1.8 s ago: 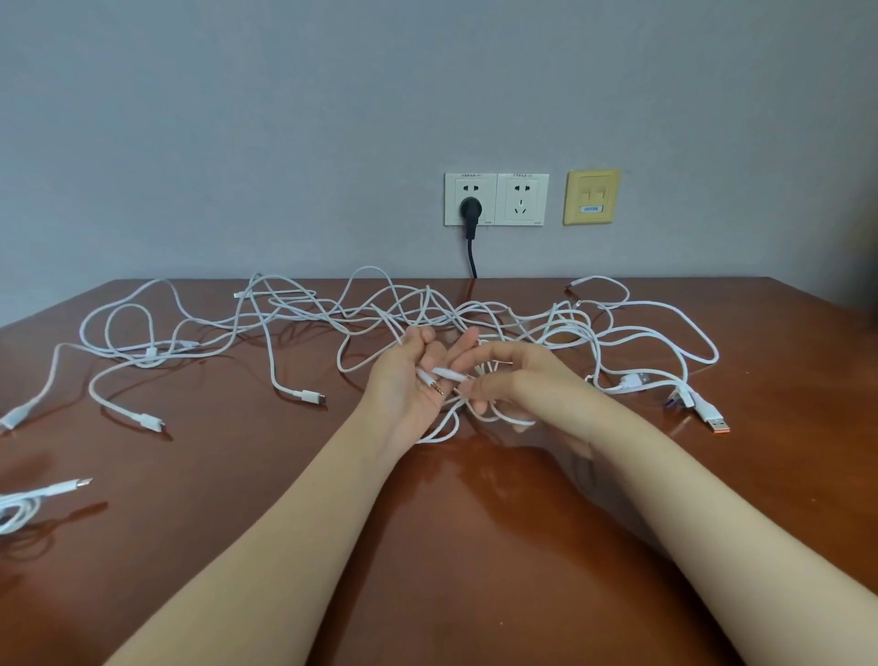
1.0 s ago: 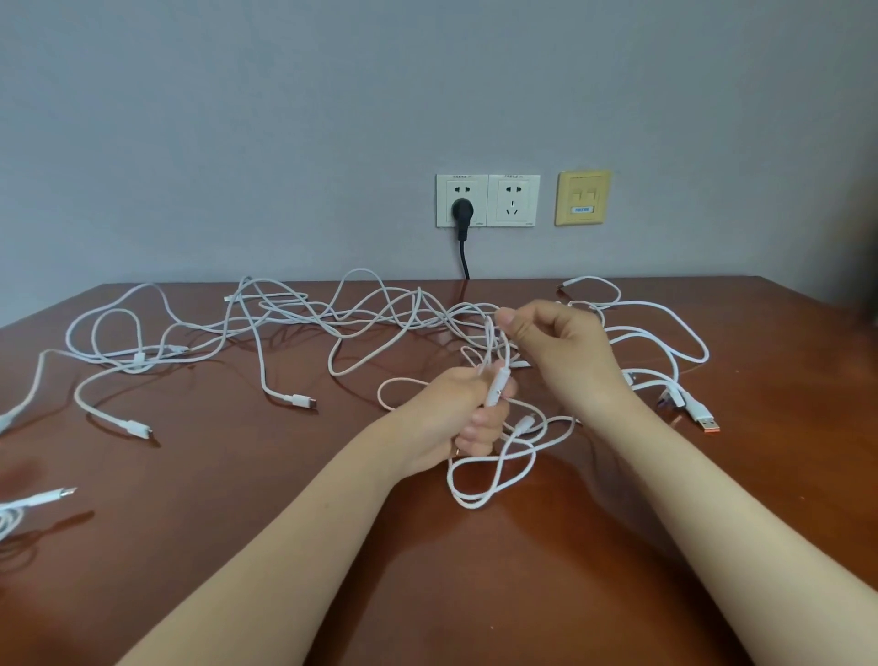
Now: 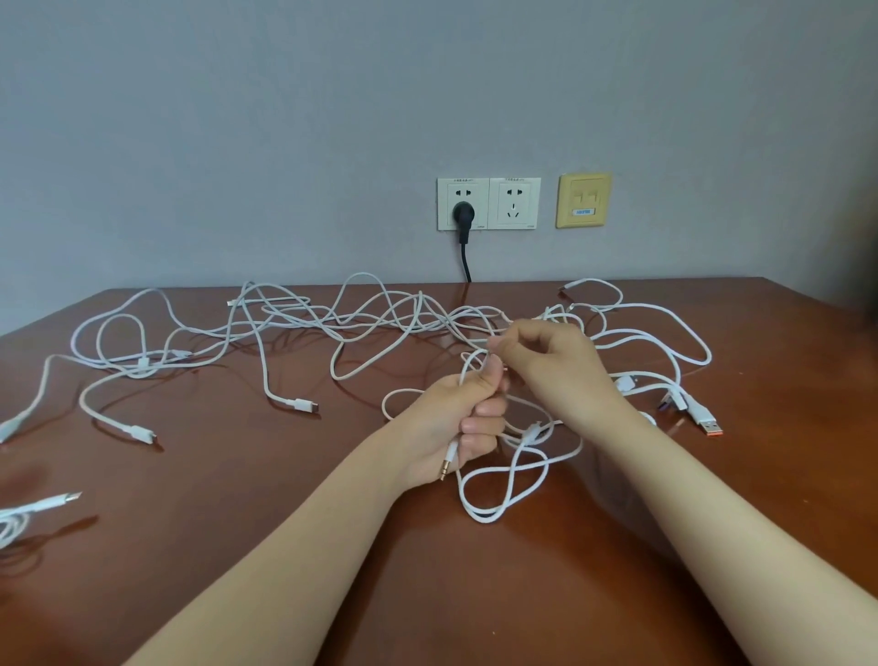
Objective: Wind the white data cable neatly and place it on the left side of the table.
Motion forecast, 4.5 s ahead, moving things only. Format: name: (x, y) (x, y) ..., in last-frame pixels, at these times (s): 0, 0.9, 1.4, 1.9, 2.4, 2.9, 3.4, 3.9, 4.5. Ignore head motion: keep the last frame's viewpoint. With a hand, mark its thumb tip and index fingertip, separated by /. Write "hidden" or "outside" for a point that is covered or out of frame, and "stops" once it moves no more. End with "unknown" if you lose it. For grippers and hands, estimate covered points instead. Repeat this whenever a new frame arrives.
white cable with audio jack plugs: (476, 378) (469, 384) (425, 382) (412, 393) (456, 390) (469, 382) (499, 381) (443, 362) (435, 360)
left hand: (497, 352)/(500, 390) (483, 317)/(495, 369) (389, 319)/(410, 353) (373, 306)/(383, 334) (472, 326)/(494, 375) (479, 315)/(478, 384) (550, 377)/(504, 424) (435, 307)/(473, 348) (413, 306)/(436, 355)
right hand: (488, 334)/(490, 365) (476, 349)/(464, 373) (460, 372)/(445, 369) (443, 405)/(467, 435) (456, 376)/(466, 382) (474, 350)/(496, 352) (493, 318)/(510, 322) (493, 336)/(492, 353) (461, 367)/(461, 380)

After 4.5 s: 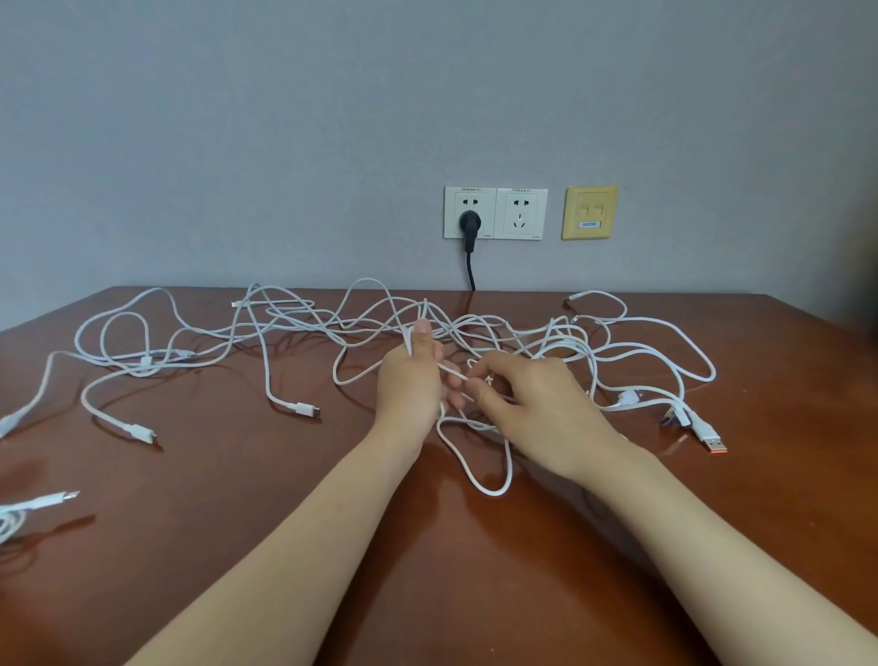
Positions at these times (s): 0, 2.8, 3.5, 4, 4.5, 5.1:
white cable with audio jack plugs: (439, 368) (477, 386) (458, 342) (432, 352) (404, 383) (427, 393)
left hand: (418, 314)/(440, 363) (516, 395)/(513, 420) (474, 319)/(507, 333) (435, 316)/(454, 359) (386, 309)/(401, 331) (421, 298)/(445, 349)
right hand: (465, 377)/(464, 389) (481, 344)/(490, 364) (492, 350)/(491, 384) (474, 374)/(464, 400) (461, 391)/(501, 426) (454, 382)/(459, 397)

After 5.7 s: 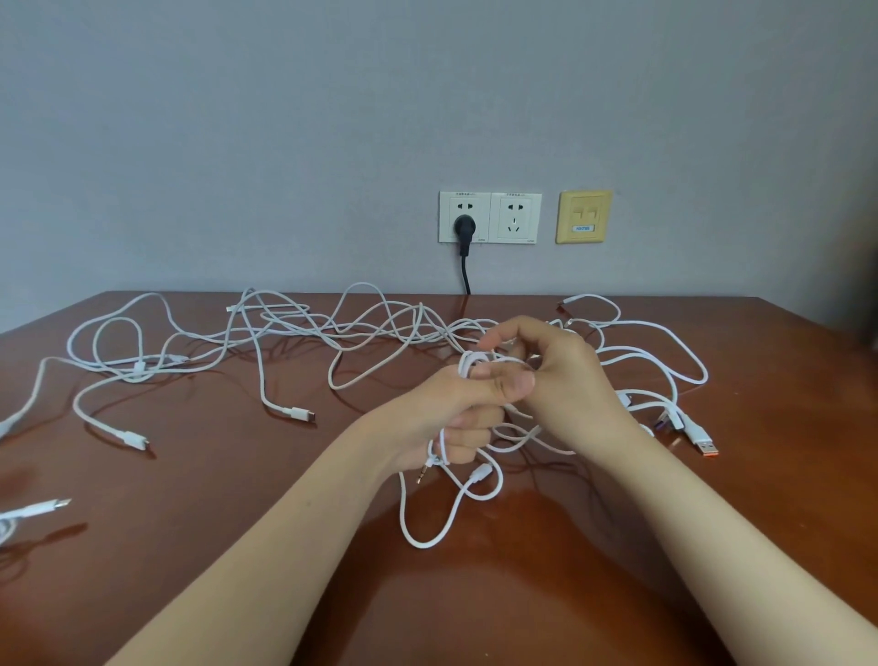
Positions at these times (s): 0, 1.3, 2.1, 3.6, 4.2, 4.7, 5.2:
white cable with audio jack plugs: (464, 384) (439, 368) (412, 378) (459, 391) (468, 378) (458, 375) (476, 378)
left hand: (536, 385)/(514, 397) (453, 319)/(461, 364) (400, 312)/(424, 344) (456, 304)/(506, 380) (525, 399)/(503, 398) (478, 333)/(487, 390) (522, 360)/(486, 411)
right hand: (472, 366)/(480, 354) (513, 344)/(495, 360) (464, 379)/(467, 413) (456, 375)/(497, 373) (523, 338)/(517, 329) (508, 340)/(501, 343) (569, 326)/(547, 316)

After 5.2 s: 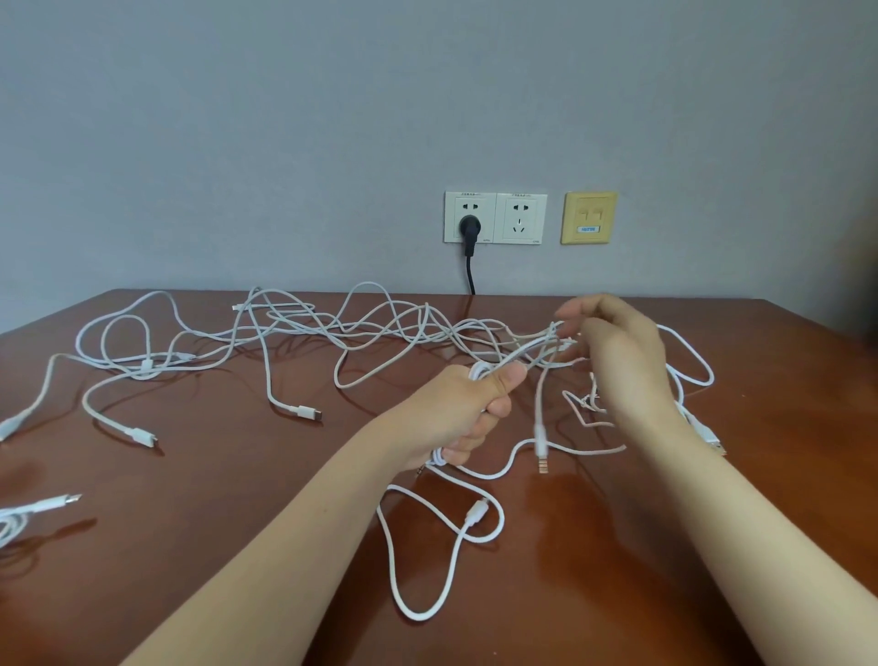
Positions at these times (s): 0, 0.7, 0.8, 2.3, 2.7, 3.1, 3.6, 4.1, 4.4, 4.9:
white cable with audio jack plugs: (483, 378) (469, 370) (469, 372) (492, 392) (495, 406) (498, 422) (510, 405) (509, 380) (484, 368) (534, 411)
left hand: (529, 360)/(492, 410) (485, 406)/(468, 394) (487, 408)/(463, 397) (521, 422)/(502, 431) unknown
right hand: (576, 326)/(554, 317) (478, 364)/(495, 399) (483, 373)/(502, 413) (492, 388)/(495, 403) (486, 350)/(497, 410) (508, 342)/(504, 400) (539, 333)/(559, 385) (521, 327)/(530, 356) (506, 372)/(517, 391) (515, 348)/(515, 354)

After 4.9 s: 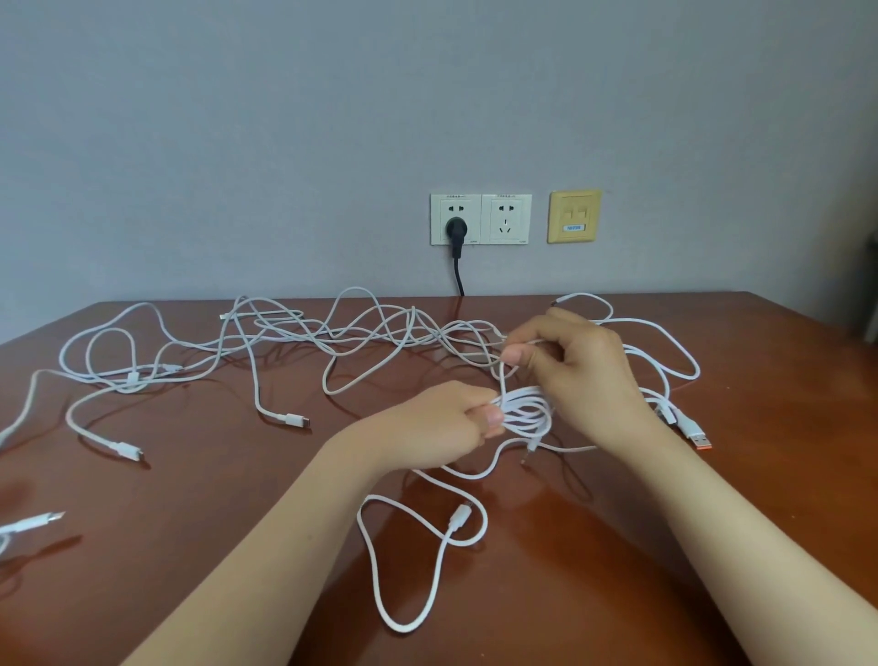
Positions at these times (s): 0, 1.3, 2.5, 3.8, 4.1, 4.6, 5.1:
white cable with audio jack plugs: (520, 411) (491, 400) (491, 339) (473, 358) (465, 376) (478, 374) (511, 334)
left hand: (501, 405)/(482, 429) (467, 391)/(474, 416) (470, 336)/(469, 341) (453, 359)/(448, 349) (439, 388)/(456, 367) (465, 375)/(472, 368) (467, 363)/(496, 335)
right hand: (500, 348)/(500, 355) (476, 365)/(473, 378) (480, 367)/(479, 386) (456, 387)/(460, 404) (472, 372)/(459, 373) (476, 363)/(495, 349) (498, 328)/(494, 350)

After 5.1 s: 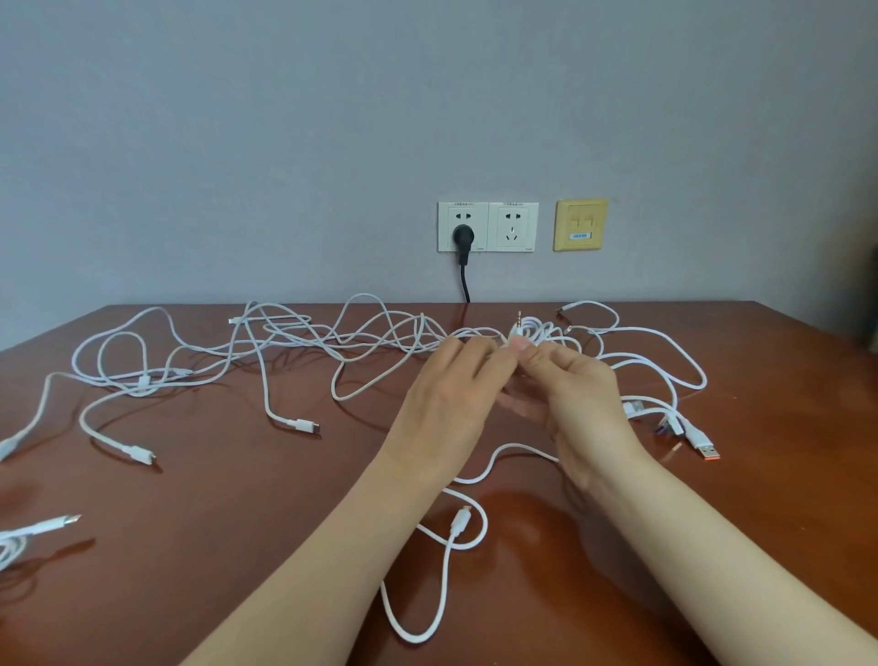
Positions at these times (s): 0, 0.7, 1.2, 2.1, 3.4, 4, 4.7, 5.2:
white cable with audio jack plugs: (521, 343) (486, 424) (493, 399) (492, 381) (503, 412) (495, 413) (496, 388) (505, 391)
left hand: (477, 371)/(507, 344) (493, 342)/(494, 361) (481, 359)/(481, 357) (477, 361)/(480, 347) (485, 369)/(510, 367) (498, 373)/(503, 357) (474, 353)/(479, 333) (485, 357)/(494, 337)
right hand: (509, 337)/(506, 359) (469, 388)/(465, 396) (489, 368)/(479, 365) (493, 360)/(469, 355) (484, 382)/(489, 378) (485, 383)/(487, 387) (488, 362)/(477, 364) (487, 353)/(496, 363)

